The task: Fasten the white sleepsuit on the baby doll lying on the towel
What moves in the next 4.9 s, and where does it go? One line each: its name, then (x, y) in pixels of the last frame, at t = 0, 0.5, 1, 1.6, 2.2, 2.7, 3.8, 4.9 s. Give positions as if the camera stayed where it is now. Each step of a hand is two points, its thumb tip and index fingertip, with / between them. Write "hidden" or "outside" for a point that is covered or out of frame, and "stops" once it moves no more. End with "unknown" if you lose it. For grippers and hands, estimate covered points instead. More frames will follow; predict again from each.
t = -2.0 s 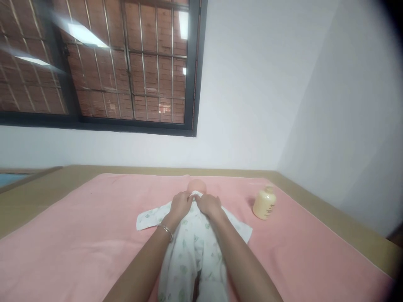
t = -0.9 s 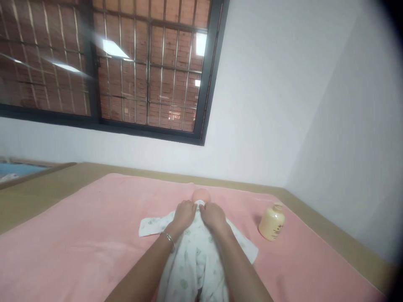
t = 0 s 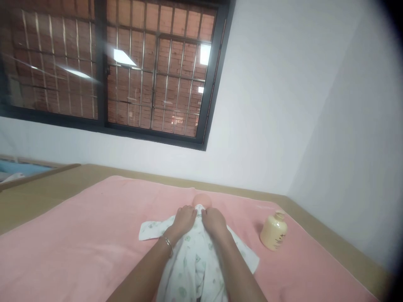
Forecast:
white patterned sleepsuit: (196, 253) (196, 257) (196, 258) (195, 259) (195, 258) (194, 256) (194, 258) (198, 238)
left hand: (195, 209)/(195, 216) (196, 209)/(195, 217) (195, 209)/(195, 217) (195, 209)/(195, 217) (196, 208)/(195, 216) (178, 209)/(175, 213) (178, 210)/(175, 214) unknown
right hand: (205, 209)/(206, 216) (206, 210)/(207, 217) (206, 211)/(207, 216) (206, 211)/(208, 216) (207, 210)/(208, 215) (190, 216)/(190, 203) (190, 221)/(189, 207) (220, 212)/(218, 214)

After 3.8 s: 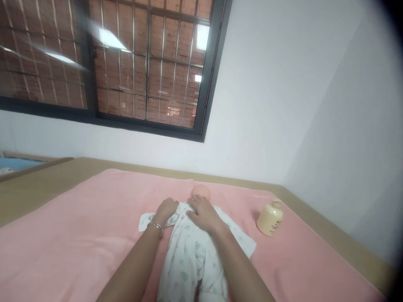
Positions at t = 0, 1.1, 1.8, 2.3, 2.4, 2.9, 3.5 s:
white patterned sleepsuit: (193, 246) (197, 227) (202, 216) (219, 221) (207, 215) stops
right hand: (189, 211)/(188, 198) (218, 202)/(216, 204) (216, 201)/(213, 200) (233, 189)/(229, 189) (256, 183)/(249, 180) (286, 194)/(271, 189) (285, 198)/(274, 192)

